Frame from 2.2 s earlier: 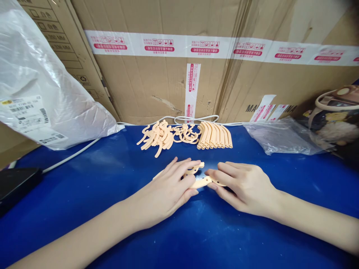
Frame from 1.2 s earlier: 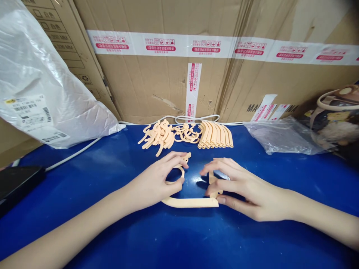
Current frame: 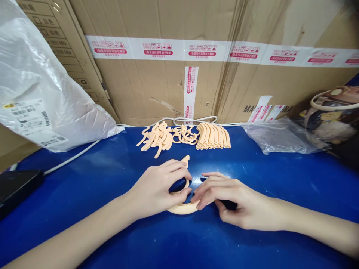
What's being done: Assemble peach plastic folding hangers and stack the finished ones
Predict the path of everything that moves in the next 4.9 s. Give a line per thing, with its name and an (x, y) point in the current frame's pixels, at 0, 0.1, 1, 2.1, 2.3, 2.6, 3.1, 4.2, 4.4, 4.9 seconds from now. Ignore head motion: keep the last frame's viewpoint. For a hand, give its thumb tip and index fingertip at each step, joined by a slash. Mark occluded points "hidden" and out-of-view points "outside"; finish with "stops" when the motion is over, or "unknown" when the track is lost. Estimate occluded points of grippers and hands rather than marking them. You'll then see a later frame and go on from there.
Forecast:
assembled peach folding hanger: (186, 194) (188, 194) (201, 200) (197, 181) (195, 172) (196, 174) (197, 175) (172, 184) (168, 184) (164, 178)
left hand: (188, 187)/(191, 184) (190, 190)/(192, 186) (179, 192)/(203, 188) (191, 198)/(197, 166) (189, 189)/(193, 160) (194, 199)/(193, 159) (193, 205)/(194, 158) (161, 199)/(175, 173) (154, 201)/(166, 164) (144, 189)/(149, 169)
right hand: (220, 205)/(199, 214) (221, 201)/(201, 209) (214, 175)/(208, 176) (213, 163)/(210, 163) (212, 165)/(222, 176) (214, 166)/(222, 177) (212, 170)/(220, 179) (215, 172)/(208, 172) stops

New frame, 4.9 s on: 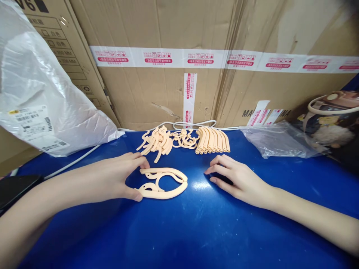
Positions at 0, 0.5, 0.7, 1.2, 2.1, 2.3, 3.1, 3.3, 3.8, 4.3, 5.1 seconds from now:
assembled peach folding hanger: (163, 184) (159, 177) (159, 177) (159, 177) (154, 176) (153, 176) (153, 175) (151, 172) (151, 169) stops
left hand: (143, 194)/(148, 175) (149, 176)/(147, 165) (152, 176)/(147, 169) (150, 176)/(145, 169) (148, 175)/(141, 169) (147, 175)/(140, 169) (147, 173)/(140, 169) (145, 170)/(139, 167) (144, 167)/(139, 163) (151, 168)/(143, 158) (143, 179)/(142, 156)
right hand: (214, 178)/(206, 176) (214, 178)/(206, 176) (213, 178)/(206, 177) (214, 178)/(206, 177) (213, 179)/(206, 176) (212, 180)/(205, 176) (213, 179)/(205, 176) (214, 179)/(205, 176) (214, 179)/(205, 176) (214, 179)/(206, 176) (225, 149)/(221, 152)

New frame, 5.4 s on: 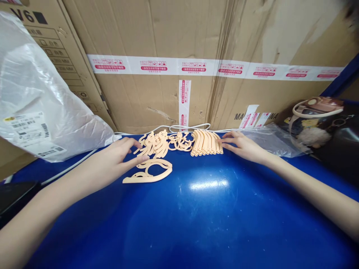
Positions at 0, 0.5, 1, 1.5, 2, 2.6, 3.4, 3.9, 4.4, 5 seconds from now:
long curved peach hanger arm: hidden (220, 140) (220, 141) (197, 177) (198, 184) (196, 186) (193, 198) (196, 205) (202, 208) (202, 209)
long curved peach hanger arm: hidden (223, 138) (220, 131) (203, 168) (196, 174) (196, 181) (193, 192) (194, 198) (198, 200) (196, 201)
peach plastic hanger hook: hidden hidden hidden hidden hidden hidden hidden hidden (182, 145) (175, 160)
left hand: (147, 156)/(142, 150) (159, 160)/(157, 150) (169, 172)/(169, 171) (176, 182)/(176, 179) (176, 186)/(178, 180) (179, 190)/(179, 185) (179, 198)/(172, 199) (179, 206)/(172, 203) (184, 209)/(175, 205) (149, 144)/(144, 151)
right hand: (223, 144)/(217, 143) (226, 146)/(230, 145) (227, 147)/(232, 146) (212, 173)/(211, 173) (203, 184)/(192, 176) (203, 190)/(197, 183) (203, 207)/(196, 195) (187, 147)/(188, 146) (185, 144)/(186, 146) (188, 170)/(187, 172)

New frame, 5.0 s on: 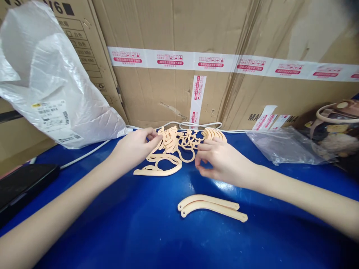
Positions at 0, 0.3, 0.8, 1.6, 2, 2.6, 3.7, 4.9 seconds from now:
peach plastic hanger hook: (187, 156) (186, 157) (185, 175) (185, 179) stops
short peach hanger clip piece: hidden hidden hidden (173, 135) (174, 136) (203, 150) (224, 167) (223, 167)
left hand: (163, 137)/(158, 144) (160, 140)/(152, 141) (164, 125)/(154, 132) (175, 143)/(169, 144) (174, 136)/(168, 138) (190, 134)/(180, 148) (204, 165)/(204, 173) (207, 172)/(206, 174)
right hand: (201, 167)/(201, 169) (196, 165)/(194, 162) (188, 190)/(192, 189) (192, 140)/(192, 143) (201, 142)/(201, 145) (215, 141)/(214, 146) (234, 165)/(231, 167) (229, 171)/(223, 163)

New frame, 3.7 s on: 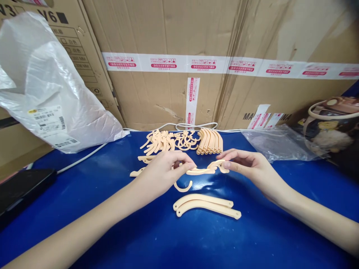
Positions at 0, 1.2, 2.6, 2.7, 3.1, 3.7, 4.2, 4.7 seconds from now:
short peach hanger clip piece: (214, 165) (214, 166) (217, 172) (217, 171) (216, 172) (215, 169) (216, 168) (219, 167)
short peach hanger clip piece: (200, 171) (200, 173) (210, 175) (210, 174) (211, 177) (209, 172) stops
left hand: (195, 164)/(196, 172) (198, 171)/(199, 173) (207, 193)/(205, 172) (208, 193)/(206, 172) (208, 196)/(209, 180) (207, 194)/(205, 173) (206, 194)/(204, 171) (186, 169)/(181, 173)
right hand: (223, 163)/(222, 165) (219, 169)/(215, 161) (221, 168)/(219, 166) (222, 168)/(219, 166) (222, 170)/(219, 167) (222, 168)/(217, 166) (222, 167)/(218, 165) (230, 160)/(222, 165)

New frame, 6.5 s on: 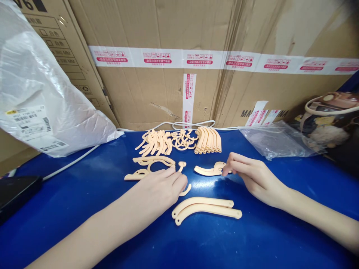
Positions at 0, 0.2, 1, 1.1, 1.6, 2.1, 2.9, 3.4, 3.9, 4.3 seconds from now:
long curved peach hanger arm: (208, 209) (208, 209) (208, 209) (208, 209) (208, 204) (225, 226) (182, 193) (192, 192) (175, 186) (176, 188)
peach plastic hanger hook: (182, 180) (182, 183) (190, 170) (192, 170) (204, 162) (214, 163) (212, 167) (212, 169) (213, 170) (215, 168)
left hand: (178, 184)/(177, 193) (183, 189)/(179, 194) (190, 194)/(189, 197) (190, 201)/(194, 201) (188, 210)/(188, 211) (201, 213)/(196, 212) (197, 201)/(182, 204) (198, 196)/(196, 200) (199, 198)/(200, 185) (199, 197)/(198, 184)
right hand: (244, 175)/(226, 180) (249, 178)/(228, 182) (200, 168)/(190, 159) (200, 170)/(197, 170) (204, 166)/(208, 176) (212, 170)/(214, 177) (209, 175)/(206, 180) (210, 176)/(204, 161) (210, 177)/(207, 162) (214, 177)/(210, 148)

